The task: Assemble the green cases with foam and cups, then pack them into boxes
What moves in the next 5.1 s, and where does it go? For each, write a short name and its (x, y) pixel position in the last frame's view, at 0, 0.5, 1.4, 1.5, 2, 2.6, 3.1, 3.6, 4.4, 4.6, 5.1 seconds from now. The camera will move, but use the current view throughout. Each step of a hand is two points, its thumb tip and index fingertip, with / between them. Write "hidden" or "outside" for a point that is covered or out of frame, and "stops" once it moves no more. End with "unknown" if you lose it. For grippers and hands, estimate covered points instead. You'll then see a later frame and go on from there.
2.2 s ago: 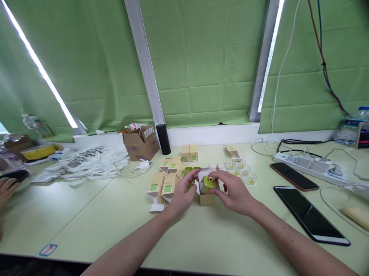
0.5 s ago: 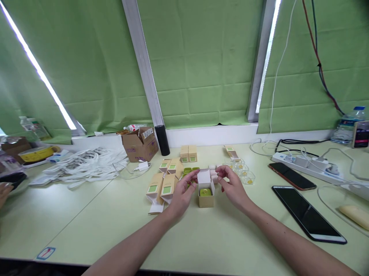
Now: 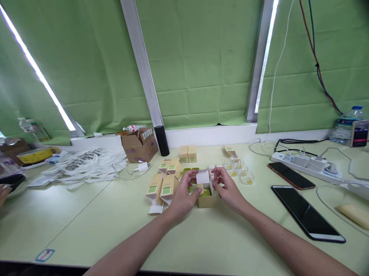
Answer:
small kraft cardboard box: (205, 196) (205, 197) (205, 196) (205, 196) (205, 197) (205, 198) (205, 197) (205, 197) (206, 192) (206, 192) (206, 189)
left hand: (203, 188)/(198, 174) (201, 189)/(197, 177) (201, 188)/(199, 181) (201, 189)/(199, 184) (199, 190)/(198, 189) (197, 195)/(199, 195) (197, 197)/(199, 199) (195, 200)/(198, 202) (191, 189)/(198, 184) (192, 191)/(200, 183) (192, 189)/(198, 188)
right hand: (212, 183)/(211, 175) (208, 185)/(209, 176) (207, 187)/(207, 177) (208, 187)/(207, 177) (213, 191)/(209, 189) (213, 193)/(211, 194) (213, 195)/(211, 198) (214, 198)/(214, 203) (217, 190)/(212, 184) (216, 193)/(210, 186) (219, 183)/(213, 178)

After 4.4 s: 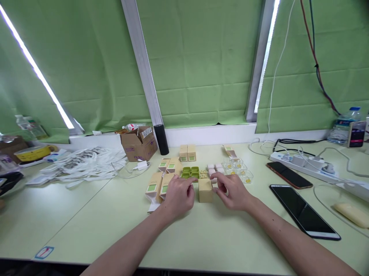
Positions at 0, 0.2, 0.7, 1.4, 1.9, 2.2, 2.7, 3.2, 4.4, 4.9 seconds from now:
small kraft cardboard box: (205, 191) (205, 191) (206, 187) (206, 187) (209, 189) (204, 154) (204, 155) (201, 151) stops
left hand: (190, 188)/(198, 183) (192, 189)/(200, 182) (192, 188)/(197, 187) (192, 186)/(198, 184) (204, 194)/(215, 180) (202, 158)/(207, 148) (204, 158)/(207, 153) (215, 164)/(212, 160) (213, 154)/(205, 147) (215, 153)/(208, 148)
right hand: (216, 189)/(211, 182) (215, 192)/(209, 185) (219, 181)/(212, 177) (210, 192)/(208, 180) (220, 176)/(220, 178) (220, 179)/(219, 181) (215, 187)/(213, 189) (214, 190)/(211, 191) stops

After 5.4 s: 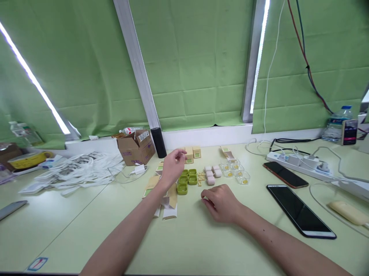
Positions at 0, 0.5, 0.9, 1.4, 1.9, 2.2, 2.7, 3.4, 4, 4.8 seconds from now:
green plastic case shell: (182, 189) (182, 190) (183, 190) (184, 190) (199, 185) (202, 181) (200, 181) (200, 182) (200, 187) (190, 174)
left hand: (183, 156)/(186, 155) (180, 189)/(180, 188) (175, 193)/(177, 193) (176, 191)/(176, 195) (191, 192)/(192, 198) (194, 187)/(198, 176) (198, 185)/(196, 180) (193, 181)/(195, 180) (197, 193)/(203, 180) (191, 182)/(194, 170)
right hand: (206, 201)/(208, 204) (206, 206)/(205, 207) (206, 206)/(205, 207) (205, 206)/(205, 207) (203, 192)/(201, 180) (205, 187)/(205, 175) (204, 188)/(203, 171) (201, 189)/(201, 178) (203, 187)/(200, 183) (202, 197)/(199, 193)

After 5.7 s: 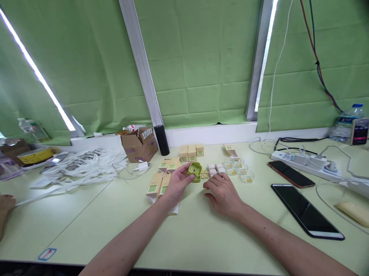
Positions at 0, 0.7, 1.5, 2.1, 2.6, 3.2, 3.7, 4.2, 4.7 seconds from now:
green plastic case shell: (195, 169) (201, 177) (204, 180) (205, 181) (205, 182) (205, 183) (202, 178) (206, 178) (205, 180)
small yellow plastic loop: hidden (214, 177) (209, 179) (209, 181) (208, 182) hidden hidden hidden (200, 180)
left hand: (196, 176)/(194, 164) (203, 184)/(201, 170) (206, 189)/(204, 172) (207, 190)/(206, 174) (207, 191)/(207, 175) (207, 192)/(207, 176) (203, 186)/(202, 172) (202, 183)/(200, 174) (202, 180)/(201, 184)
right hand: (208, 192)/(205, 191) (215, 176)/(218, 177) (213, 181)/(208, 178) (214, 181)/(208, 181) (213, 182)/(209, 184) (212, 181)/(209, 186) (213, 185)/(209, 173) stops

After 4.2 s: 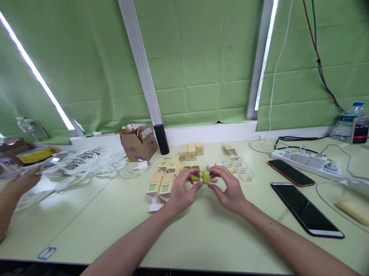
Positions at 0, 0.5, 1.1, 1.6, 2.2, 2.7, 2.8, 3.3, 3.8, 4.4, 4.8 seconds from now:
left hand: (202, 182)/(200, 173) (202, 179)/(201, 183) (202, 179)/(200, 184) (200, 178)/(198, 183) (198, 177)/(196, 181) (198, 180)/(197, 171) (202, 185)/(201, 171) (203, 185)/(204, 173) stops
right hand: (211, 183)/(208, 172) (211, 185)/(207, 174) (210, 185)/(206, 174) (210, 184)/(206, 174) (211, 183)/(209, 172) (214, 181)/(210, 170) (214, 182)/(210, 170) (212, 185)/(208, 177) (212, 186)/(204, 180) stops

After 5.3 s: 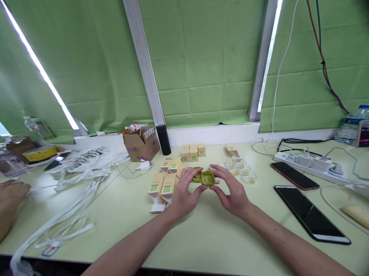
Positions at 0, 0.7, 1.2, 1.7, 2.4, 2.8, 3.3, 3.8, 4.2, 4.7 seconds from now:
green plastic case shell: (208, 179) (206, 182) (208, 178) (202, 175) (197, 171) (196, 170) (197, 170) (199, 173) (202, 176) (202, 177)
left hand: (205, 184)/(204, 171) (200, 175)/(200, 190) (202, 186)/(202, 169) (203, 181)/(200, 167) (196, 173)/(200, 168) (194, 172)/(198, 169) (196, 173)/(198, 165) (198, 174)/(201, 167) (200, 175)/(203, 169) (203, 176)/(201, 171)
right hand: (213, 185)/(211, 171) (211, 187)/(206, 175) (211, 182)/(208, 173) (215, 175)/(211, 173) (221, 181)/(216, 177) (215, 174)/(214, 172) (221, 169)/(214, 172) (217, 178)/(213, 170) (212, 178)/(212, 169) (210, 176)/(208, 171)

